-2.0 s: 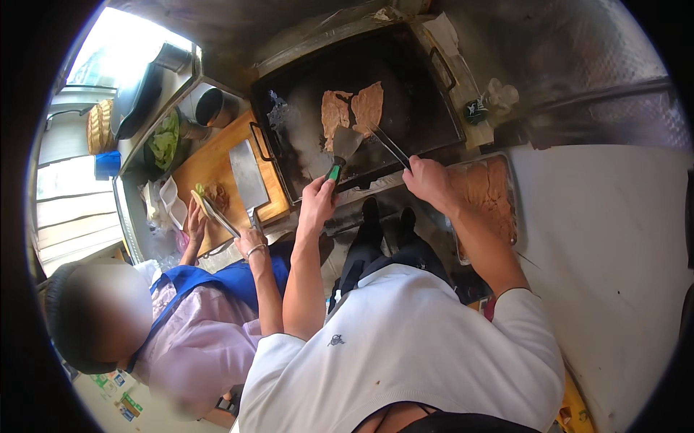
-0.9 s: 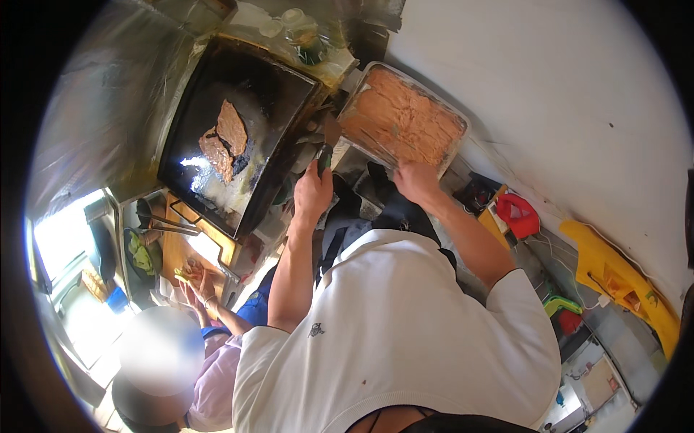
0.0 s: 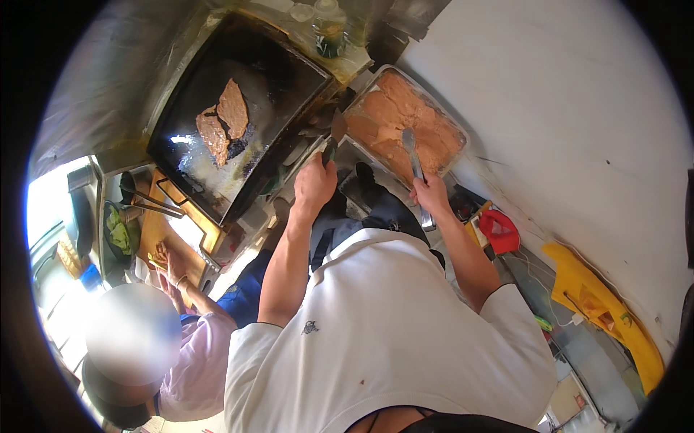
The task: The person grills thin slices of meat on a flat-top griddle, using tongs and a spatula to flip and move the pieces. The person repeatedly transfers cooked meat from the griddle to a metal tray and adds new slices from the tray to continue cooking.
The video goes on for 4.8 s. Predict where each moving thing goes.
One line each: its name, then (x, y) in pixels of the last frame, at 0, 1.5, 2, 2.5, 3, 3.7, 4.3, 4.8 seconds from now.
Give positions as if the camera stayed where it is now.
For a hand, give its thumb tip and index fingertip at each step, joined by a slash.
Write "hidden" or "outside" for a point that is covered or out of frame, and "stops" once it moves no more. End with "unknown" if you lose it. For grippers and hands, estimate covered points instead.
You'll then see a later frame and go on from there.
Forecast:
green-handled metal spatula: (334, 137) (220, 154) (233, 112) (228, 100) (337, 138) (368, 102) (374, 99) (366, 104)
metal tongs: (416, 170) (275, 69) (284, 93) (287, 81) (399, 115) (402, 114) (409, 124) (410, 126)
thin meat slice: (399, 134) (233, 72) (254, 93) stops
left hand: (330, 162)/(321, 158) (228, 182)/(233, 178) (237, 144)/(238, 140) (233, 125)/(235, 124) (325, 158)/(328, 158) (366, 129)/(357, 120) (369, 123)/(357, 110) (365, 124)/(351, 112)
right hand: (416, 178)/(414, 186) (306, 73)/(314, 65) (304, 112)/(315, 105) (302, 101)/(313, 99) (399, 135)/(407, 134) (402, 129)/(412, 135) (410, 135)/(415, 139) (404, 133)/(407, 138)

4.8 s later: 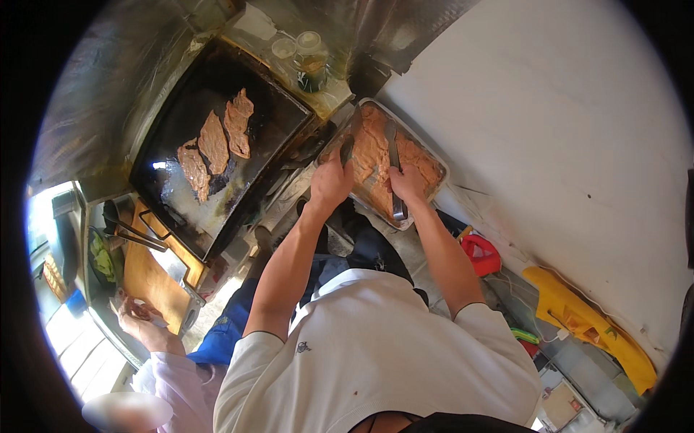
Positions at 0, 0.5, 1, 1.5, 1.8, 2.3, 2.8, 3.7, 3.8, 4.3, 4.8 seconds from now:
green-handled metal spatula: (350, 141) (354, 140) (352, 137) (362, 138) (365, 137) (346, 151) (224, 183) (235, 162) (233, 162) (239, 175) (239, 177)
metal tongs: (394, 162) (390, 163) (399, 168) (399, 168) (415, 176) (420, 164) (299, 106) (319, 131) (307, 130) (297, 129) (310, 130)
thin meat slice: hidden hidden hidden (384, 134) (399, 134) (375, 133) (233, 107) (253, 134) (253, 134) (254, 134) (263, 132)
left hand: (349, 162)/(335, 148) (352, 165)/(339, 152) (351, 163)/(338, 152) (359, 162)/(347, 144) (362, 161)/(352, 150) (337, 179)/(337, 176) (227, 209)/(234, 209) (235, 193)/(237, 189) (234, 193)/(238, 189) (233, 201)/(241, 206) (234, 206)/(243, 209)
right hand: (389, 169)/(391, 174) (386, 170)/(387, 177) (393, 174)/(394, 180) (396, 172)/(392, 180) (411, 182)/(407, 189) (425, 198)/(427, 202) (327, 128)/(340, 123) (323, 147)/(333, 148) stops

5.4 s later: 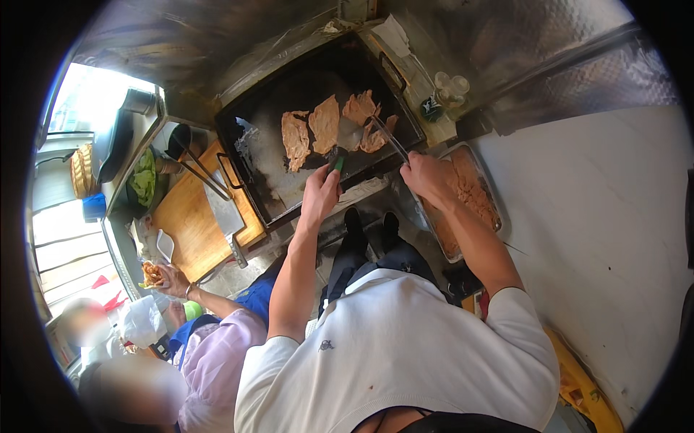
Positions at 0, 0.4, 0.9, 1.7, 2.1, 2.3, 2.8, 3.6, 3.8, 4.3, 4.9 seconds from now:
green-handled metal spatula: (344, 146) (348, 145) (357, 146) (334, 174) (273, 180) (266, 227) (310, 214) (382, 193) (435, 223) (435, 230) (437, 230)
metal tongs: (393, 142) (412, 148) (402, 143) (401, 150) (401, 157) (411, 153) (469, 206) (476, 255) (468, 254) (463, 253) (465, 246)
left hand: (336, 171)/(339, 170) (339, 170)/(341, 167) (346, 171)/(348, 170) (319, 194)/(323, 197) (272, 208)/(273, 201) (263, 244)/(257, 228) (259, 92)/(267, 82) (356, 212)/(364, 222) (417, 238)/(416, 238) (423, 243)/(418, 244) (425, 242)/(418, 244)
right hand: (406, 164)/(413, 164) (419, 169)/(426, 170) (411, 165)/(421, 164) (420, 173)/(426, 171) (405, 168)/(414, 161) (415, 171)/(417, 167) (468, 225)/(467, 216) (472, 264)/(473, 271) (465, 269)/(470, 272) (462, 263)/(467, 265) (463, 263)/(466, 266)

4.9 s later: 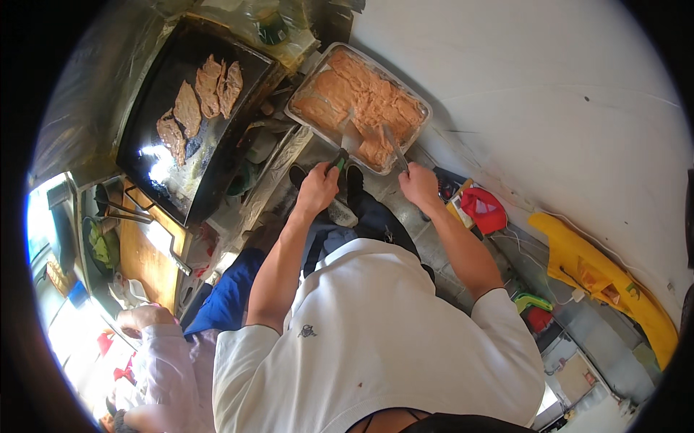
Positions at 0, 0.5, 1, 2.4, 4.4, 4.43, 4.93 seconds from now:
green-handled metal spatula: (346, 148) (347, 147) (377, 147) (163, 180) (171, 178) (174, 177) (177, 198)
metal tongs: (398, 154) (407, 155) (432, 179) (215, 151) (193, 145) (195, 145) (212, 125)
thin meat slice: (374, 149) (380, 147) (400, 144) (157, 150) stops
left hand: (335, 167)/(334, 173) (333, 169)/(332, 172) (362, 166)/(362, 171) (167, 204)/(170, 200) (172, 209)/(180, 202) (173, 208)/(181, 201) (199, 224)/(181, 215)
right hand: (403, 173)/(410, 176) (408, 169)/(414, 174) (428, 187)/(429, 195) (232, 151)/(239, 142) (214, 148)/(222, 142) (215, 149)/(224, 143) (216, 134)/(228, 134)

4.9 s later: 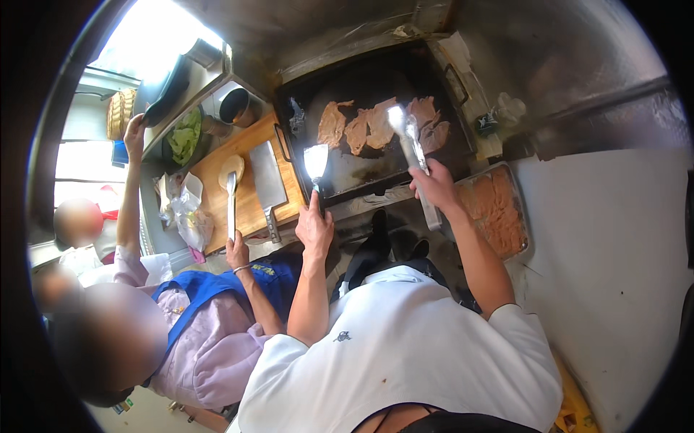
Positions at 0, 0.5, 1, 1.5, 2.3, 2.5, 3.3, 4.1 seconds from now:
metal tongs: (414, 158) (513, 263) (518, 290) (513, 278) (497, 304) (502, 281) (504, 260) (527, 256)
oil squeeze bottle: (493, 119) (495, 112) (387, 90) (343, 142) (501, 107) (499, 121) stops
left hand: (326, 211)/(314, 191) (492, 132)/(475, 101) (362, 106)/(354, 84) (319, 158)/(309, 139) (494, 119)/(475, 94) (483, 124)/(468, 99) (311, 198)/(291, 188) (313, 177)/(314, 182)
right hand: (417, 169)/(417, 173) (502, 290)/(502, 261) (507, 304)/(506, 282) (504, 292)/(501, 271) (496, 306)/(489, 311) (496, 290)/(499, 295) (498, 270)/(502, 272) (516, 272)/(514, 273)

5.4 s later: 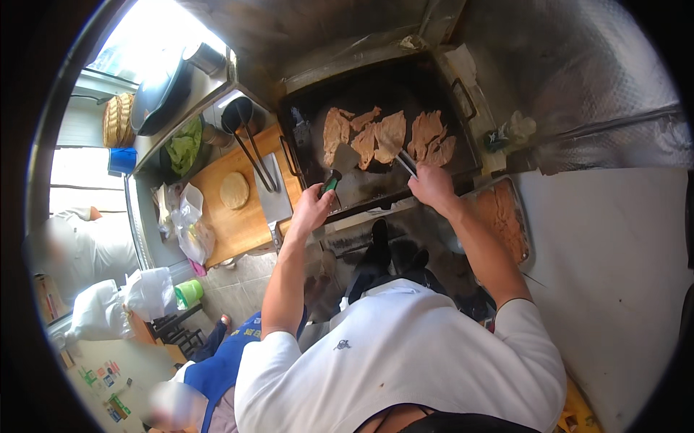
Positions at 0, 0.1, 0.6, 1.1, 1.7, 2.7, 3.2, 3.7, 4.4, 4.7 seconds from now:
green-handled metal spatula: (340, 167) (337, 168) (345, 191) (350, 185) (357, 164) (483, 276) (491, 268) (417, 181) (382, 142) (396, 160)
metal tongs: (402, 158) (396, 159) (414, 161) (382, 157) (411, 166) (503, 269) (512, 291) (475, 182) (442, 158) (448, 154)
thin meat slice: hidden hidden hidden hidden hidden (512, 249) (520, 252) (458, 143) (449, 147) (449, 147)
left hand: (332, 188)/(330, 190) (330, 194)/(323, 189) (331, 224)/(332, 201) (337, 217)/(340, 193) (347, 193)/(351, 190) (469, 282)/(461, 284) (476, 276)/(470, 279) (412, 192)/(411, 191) (378, 150)/(380, 158) (384, 177)/(378, 177)
right hand: (414, 173)/(419, 171) (412, 178)/(416, 176) (424, 177)/(427, 176) (395, 174)/(399, 171) (417, 191)/(425, 191) (498, 283)/(501, 285) (508, 295)/(507, 300) (475, 201)/(475, 204) (440, 169)/(448, 169) (445, 165)/(452, 166)

